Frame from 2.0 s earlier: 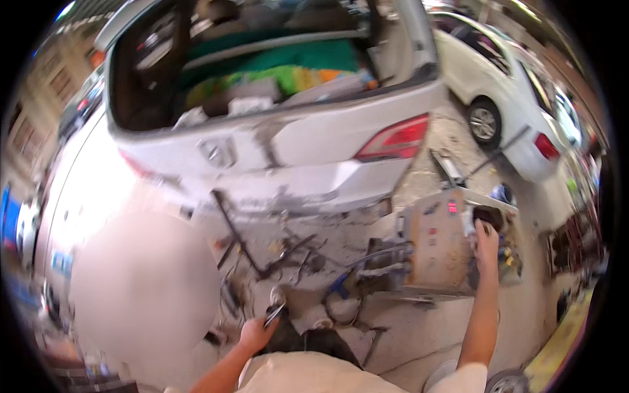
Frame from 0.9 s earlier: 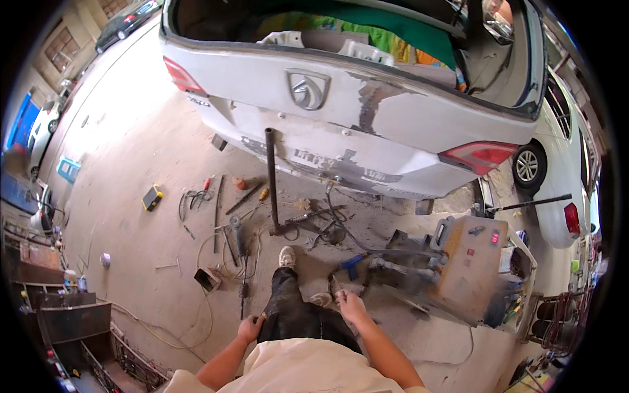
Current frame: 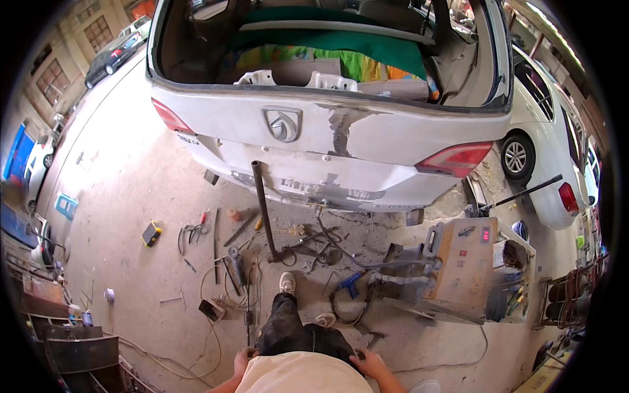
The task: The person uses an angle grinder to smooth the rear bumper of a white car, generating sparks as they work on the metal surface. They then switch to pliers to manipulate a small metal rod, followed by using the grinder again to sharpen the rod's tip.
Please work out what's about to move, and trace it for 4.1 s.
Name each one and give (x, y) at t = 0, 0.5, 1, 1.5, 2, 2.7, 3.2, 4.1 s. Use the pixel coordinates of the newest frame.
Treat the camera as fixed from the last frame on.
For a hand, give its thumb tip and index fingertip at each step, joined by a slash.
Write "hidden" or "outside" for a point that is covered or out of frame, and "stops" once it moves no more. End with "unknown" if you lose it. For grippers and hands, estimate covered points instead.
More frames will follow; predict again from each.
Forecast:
angle grinder: (237, 265) (237, 265) (237, 265) (237, 265) (237, 265) (237, 265) (235, 260) (200, 301)
left hand: (258, 354)/(256, 352) (266, 348)/(279, 344) (264, 319)/(260, 315) (268, 302)/(265, 297) (281, 307)/(277, 305) (254, 295)/(250, 297) (239, 275)/(228, 274) (208, 343)/(207, 345)
right hand: (350, 357)/(357, 352) (357, 370)/(356, 364) (323, 342)/(329, 349) (300, 340)/(301, 346) (326, 335)/(327, 340) (310, 305)/(312, 308) (330, 317)/(331, 319) (303, 325)/(303, 324)

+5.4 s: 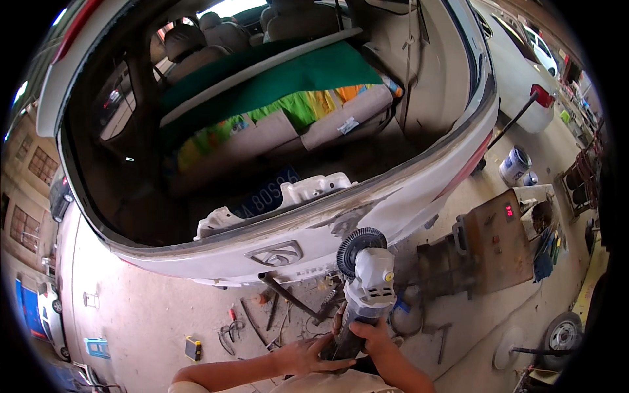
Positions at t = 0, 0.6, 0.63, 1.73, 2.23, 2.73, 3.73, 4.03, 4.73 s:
angle grinder: (365, 293) (351, 286) (351, 286) (349, 278) (357, 273) (359, 274) (368, 267) (369, 268) (378, 262)
left hand: (322, 362)/(354, 365) (336, 370)/(334, 342) (336, 365)/(333, 339) (350, 342)/(336, 316) (352, 341)/(342, 317) (355, 338)/(348, 321) (361, 334)/(340, 303) (361, 333)/(343, 307) (362, 339)/(336, 307)
right hand: (349, 328)/(344, 310) (335, 330)/(331, 309) (334, 329)/(331, 308) (336, 324)/(335, 301) (341, 320)/(338, 299) (344, 320)/(340, 296) (348, 320)/(342, 297) (349, 319)/(344, 297) (357, 309)/(355, 290)

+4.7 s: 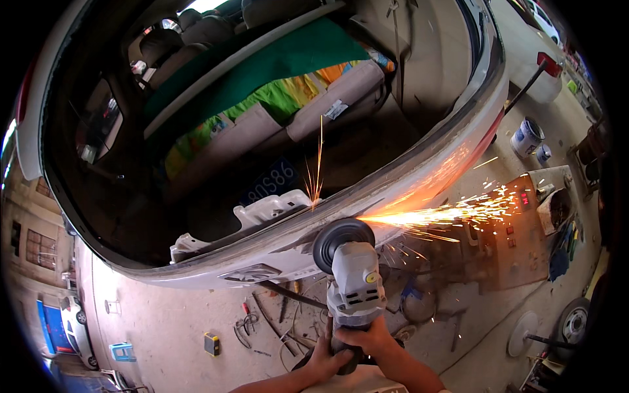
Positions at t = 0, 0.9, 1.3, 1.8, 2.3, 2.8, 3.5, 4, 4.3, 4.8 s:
angle grinder: (354, 291) (346, 298) (348, 300) (345, 302) (345, 302) (339, 306) (344, 294) (347, 295) (346, 294) (354, 289)
left hand: (352, 353)/(328, 316) (347, 361)/(356, 346) (352, 365)/(361, 349) (356, 368)/(363, 356) (354, 367)/(363, 353) (347, 365)/(348, 345) (345, 356)/(349, 341) (349, 355)/(340, 330) (347, 355)/(352, 343) (348, 352)/(347, 331)
right hand: (336, 333)/(337, 311) (326, 339)/(330, 319) (331, 341)/(333, 318) (335, 344)/(330, 316) (332, 346)/(329, 319) (326, 345)/(327, 322) (327, 337)/(330, 313) (330, 334)/(334, 310) (330, 335)/(334, 311) (335, 331)/(338, 307)

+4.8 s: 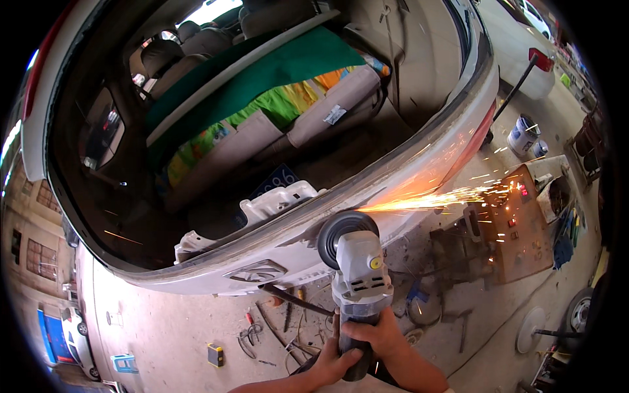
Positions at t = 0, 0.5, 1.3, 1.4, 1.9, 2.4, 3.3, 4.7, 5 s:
angle grinder: (361, 284) (362, 287) (366, 284) (358, 285) (343, 284) (334, 289) (350, 274) (322, 285) (325, 292)
left hand: (358, 350)/(355, 330) (359, 349)/(361, 337) (359, 353)/(358, 337) (362, 351)/(355, 333) (360, 348)/(348, 341) (357, 348)/(349, 344) (349, 342)/(338, 324) (323, 339)/(317, 332) (317, 341)/(312, 338)
right hand: (344, 326)/(346, 302) (345, 325)/(348, 303) (347, 329)/(347, 304) (346, 331)/(343, 306) (344, 332)/(328, 303) (341, 334)/(322, 304) (341, 324)/(334, 298) (306, 321)/(311, 305) (309, 321)/(313, 307)

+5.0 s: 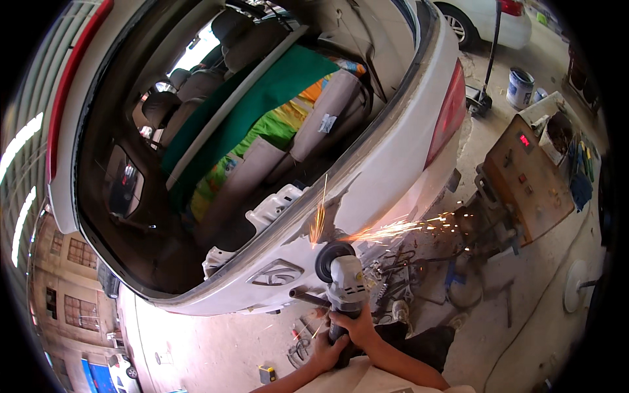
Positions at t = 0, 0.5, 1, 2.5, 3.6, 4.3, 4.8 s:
angle grinder: (345, 287) (340, 283) (335, 280) (334, 284) (324, 279) (325, 281) (339, 292)
left hand: (346, 336)/(343, 334) (341, 336)/(336, 331) (337, 336)/(333, 333) (335, 343)/(329, 339) (331, 339)/(322, 331) (332, 336)/(325, 329) (333, 339)/(328, 336)
right hand: (330, 315)/(334, 302) (326, 313)/(330, 301) (323, 312)/(326, 301) (321, 320)/(320, 304) (311, 317)/(314, 301) (313, 315)/(317, 301) (322, 315)/(327, 301)

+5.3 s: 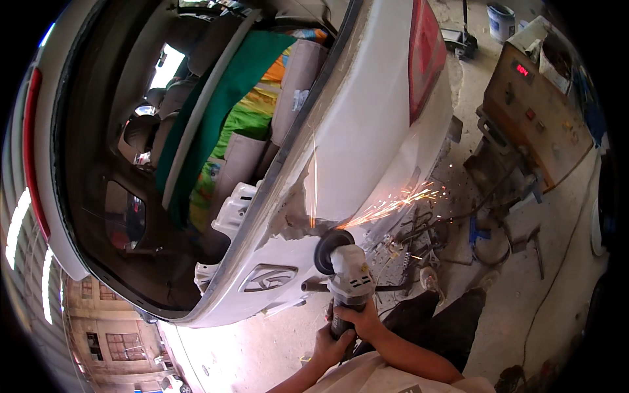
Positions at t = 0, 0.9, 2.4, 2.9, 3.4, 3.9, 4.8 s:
angle grinder: (349, 278) (349, 275) (335, 273) (340, 265) (331, 275) (342, 259) (331, 279)
left hand: (351, 331)/(346, 328) (351, 329)/(343, 328) (346, 323)/(333, 318) (344, 318)/(332, 312) (348, 318)/(333, 312) (346, 317)/(334, 313) (354, 317)/(345, 310)
right hand: (334, 313)/(335, 295) (335, 311)/(336, 291) (334, 304)/(335, 279) (339, 302)/(334, 273) (337, 306)/(338, 270) (344, 295)/(339, 277) (343, 306)/(338, 289)

